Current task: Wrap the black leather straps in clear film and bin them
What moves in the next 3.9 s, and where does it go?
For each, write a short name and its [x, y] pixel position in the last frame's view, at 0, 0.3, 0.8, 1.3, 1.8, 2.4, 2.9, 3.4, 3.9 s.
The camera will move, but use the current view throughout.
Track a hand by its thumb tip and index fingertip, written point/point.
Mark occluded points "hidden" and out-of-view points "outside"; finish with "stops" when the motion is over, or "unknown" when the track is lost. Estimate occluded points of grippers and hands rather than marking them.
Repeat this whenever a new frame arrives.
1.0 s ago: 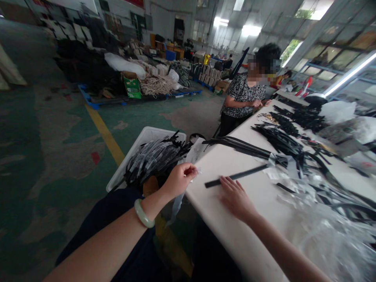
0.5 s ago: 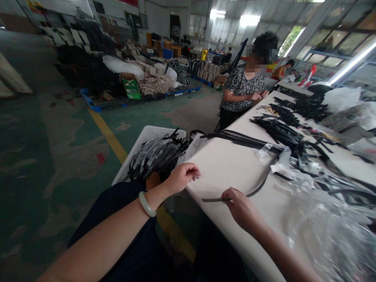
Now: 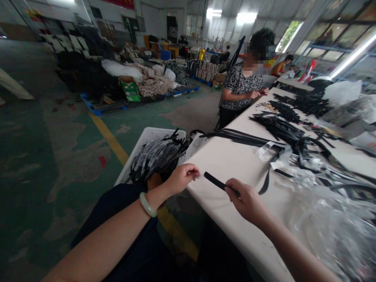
black leather strap: [263, 189] [263, 189] [248, 180] [214, 195] [208, 192] [212, 200] [217, 201] [217, 215] [207, 207]
clear plastic film sleeve: [176, 197] [176, 198] [179, 206] [168, 183] [172, 182] [193, 215] [199, 213] [213, 205] [207, 207]
left hand: [199, 175]/[200, 177] [198, 176]/[200, 178] [202, 191]/[204, 192] [207, 193]/[209, 194] [207, 194]/[209, 194] [210, 202]/[213, 203] [215, 212]/[216, 211] [199, 210]/[197, 212] [195, 209]/[192, 213]
right hand: [227, 190]/[227, 192] [227, 190]/[227, 191] [219, 195]/[222, 193] [223, 199]/[226, 199] [222, 196]/[227, 205] [220, 201]/[222, 202] [234, 184]/[219, 180] [231, 217]/[221, 201] [217, 208]/[222, 212]

